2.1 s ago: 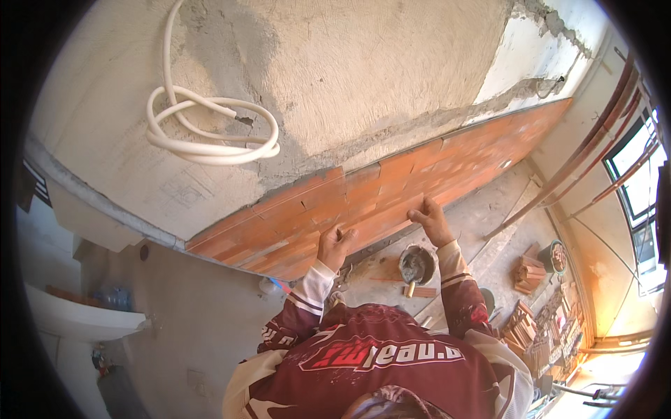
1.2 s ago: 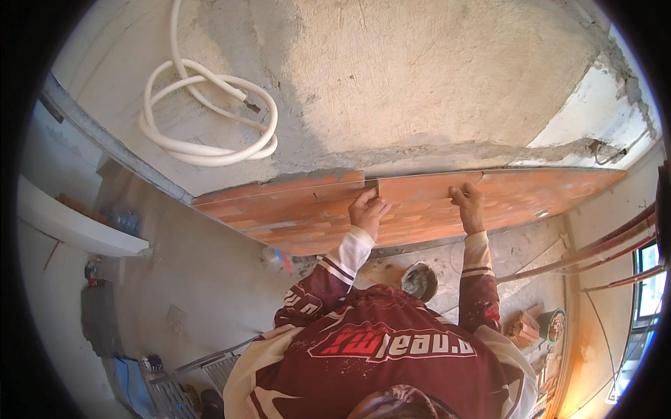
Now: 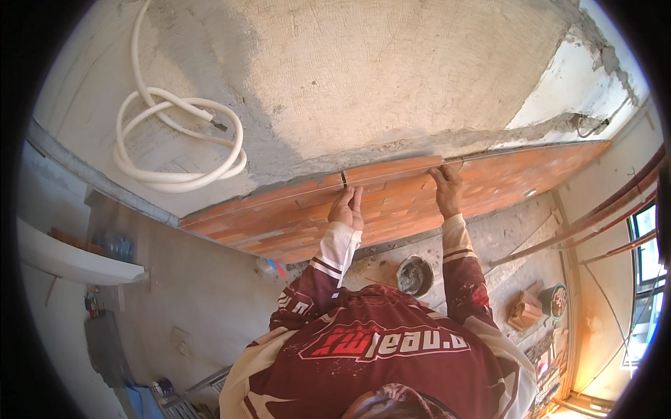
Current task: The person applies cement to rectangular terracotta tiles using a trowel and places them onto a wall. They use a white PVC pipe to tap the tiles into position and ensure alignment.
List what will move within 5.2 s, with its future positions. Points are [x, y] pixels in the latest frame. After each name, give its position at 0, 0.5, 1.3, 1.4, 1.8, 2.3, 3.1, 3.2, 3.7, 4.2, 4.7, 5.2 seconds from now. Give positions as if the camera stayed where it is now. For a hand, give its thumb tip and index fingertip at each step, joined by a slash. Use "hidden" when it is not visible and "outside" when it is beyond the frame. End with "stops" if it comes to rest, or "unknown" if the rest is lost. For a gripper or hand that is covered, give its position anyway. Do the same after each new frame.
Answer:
left hand: [349, 189]/[349, 187] [348, 189]/[349, 187] [347, 189]/[349, 188] [347, 190]/[349, 188] [354, 203]/[349, 199] [342, 185]/[340, 172] stops

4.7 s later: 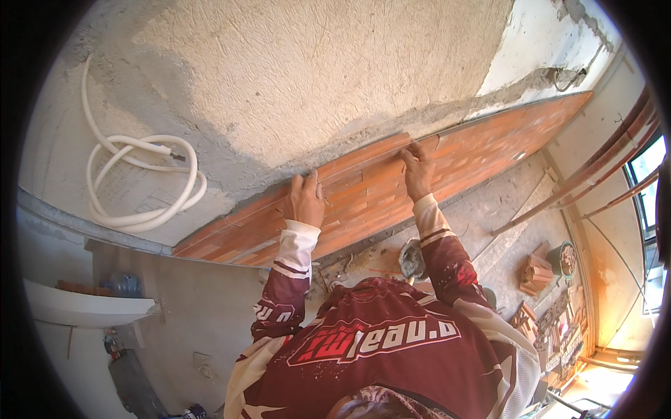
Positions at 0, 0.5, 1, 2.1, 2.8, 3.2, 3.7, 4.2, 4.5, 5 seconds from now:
rectangular terracotta tile: [364, 158] [370, 160] [386, 189] [389, 274] [367, 292] [370, 289] [372, 283] [389, 269] [406, 262] [416, 251]
left hand: [319, 186]/[315, 172] [320, 186]/[314, 171] [321, 187]/[317, 180] [353, 277]/[359, 282] [354, 295]/[353, 297] [362, 294]/[360, 295] [366, 288]/[365, 290] [382, 275]/[381, 277] [399, 268]/[397, 270] [408, 258]/[408, 259]
right hand: [404, 151]/[408, 142] [411, 151]/[409, 151] [435, 180]/[427, 176] [419, 269]/[418, 261] [414, 285]/[415, 287] [417, 276]/[416, 278] [415, 276]/[417, 278] [420, 288]/[420, 296] [413, 291]/[418, 289] [402, 292]/[412, 287]

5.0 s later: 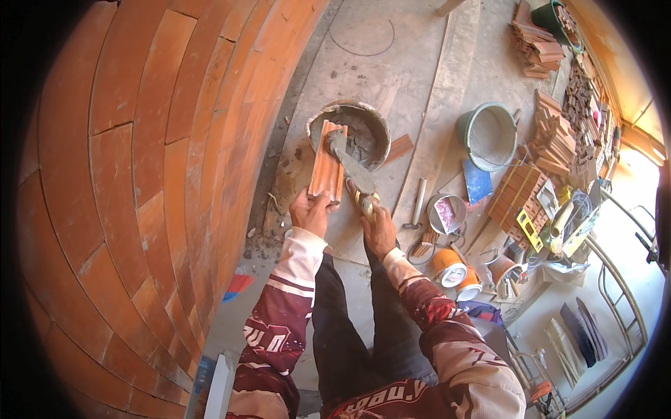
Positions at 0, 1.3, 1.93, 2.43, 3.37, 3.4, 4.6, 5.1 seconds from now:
rectangular terracotta tile: [328, 162] [307, 230] [317, 193] [323, 164] [304, 241] [306, 240] [324, 172] [305, 173]
wooden-handled trowel: [358, 180] [361, 159] [372, 178] [357, 192] [351, 154] [354, 152] [348, 191] [368, 220]
left hand: [325, 191]/[326, 186] [305, 258]/[305, 254] [314, 216]/[316, 217] [322, 188]/[322, 186] [300, 264]/[302, 263] [301, 264]/[303, 263] [318, 192]/[320, 191] [299, 201]/[299, 199]
right hand: [364, 220]/[374, 203] [364, 165]/[376, 167] [384, 199]/[384, 196] [362, 228]/[370, 212] [352, 165]/[360, 164] [352, 165]/[361, 165] [357, 235]/[364, 215] [377, 249]/[379, 225]

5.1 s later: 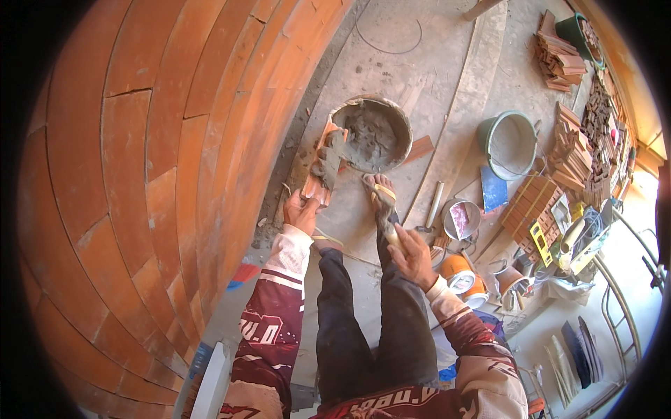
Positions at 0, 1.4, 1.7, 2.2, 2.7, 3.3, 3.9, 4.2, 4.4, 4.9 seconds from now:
rectangular terracotta tile: [325, 164] [335, 197] [331, 195] [336, 201] [320, 189] [321, 207] [326, 199] [331, 193] [320, 187] [327, 196]
wooden-handled trowel: [386, 218] [382, 186] [391, 198] [379, 191] [390, 207] [361, 226] [367, 219] [376, 232] [391, 224] [377, 194]
left hand: [317, 193]/[317, 190] [313, 223]/[318, 213] [314, 225]/[318, 214] [322, 234]/[325, 223] [315, 224]/[312, 225] [319, 225]/[318, 230] [313, 219]/[316, 217] [312, 216]/[317, 212] [308, 215]/[312, 209] [311, 232]/[316, 227]
right hand: [392, 248]/[396, 224] [402, 225]/[399, 206] [413, 233]/[410, 214] [412, 211]/[396, 215] [402, 241]/[402, 229] [385, 270]/[384, 246] [387, 267]/[388, 243] [394, 267]/[395, 249] [399, 265]/[402, 244] [377, 217]/[383, 199]

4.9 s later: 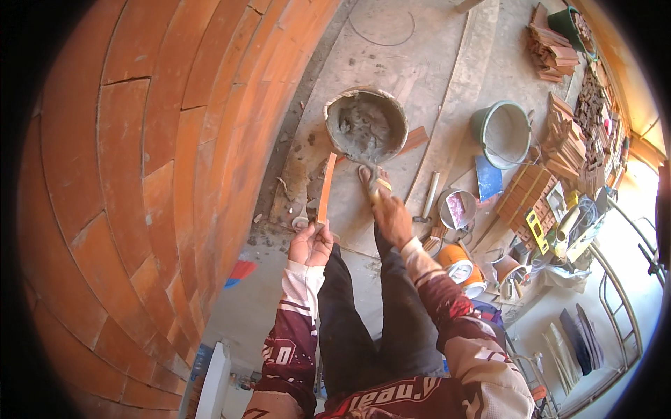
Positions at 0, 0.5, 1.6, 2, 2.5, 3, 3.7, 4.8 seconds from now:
rectangular terracotta tile: [325, 189] [304, 214] outside [109, 397] [70, 358] hidden hidden hidden
wooden-handled trowel: [374, 185] [356, 141] [370, 156] stops
left hand: [311, 226]/[315, 220] [295, 262]/[300, 251] outside unknown
right hand: [376, 208]/[381, 189] [340, 162]/[346, 153] unknown

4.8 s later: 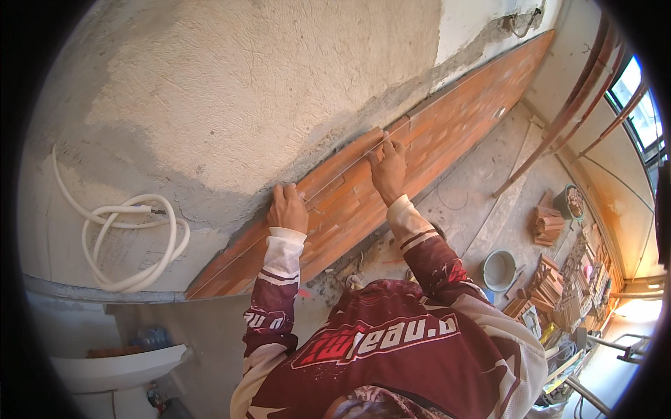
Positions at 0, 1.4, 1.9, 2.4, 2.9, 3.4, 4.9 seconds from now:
hammer with white pipe handle: hidden hidden [442, 306] [442, 306] [443, 302] [470, 282] [414, 228]
left hand: [301, 193]/[293, 190] [297, 195]/[290, 189] [285, 193]/[279, 189] [251, 182]/[234, 179] [179, 167]/[155, 162] [245, 189]/[229, 185] [301, 188]/[293, 186]
right hand: [370, 152]/[384, 134] [363, 153]/[380, 135] [390, 232]/[396, 223] [431, 311]/[434, 314] [441, 300]/[446, 303] [476, 277]/[479, 275] [440, 241]/[415, 229]

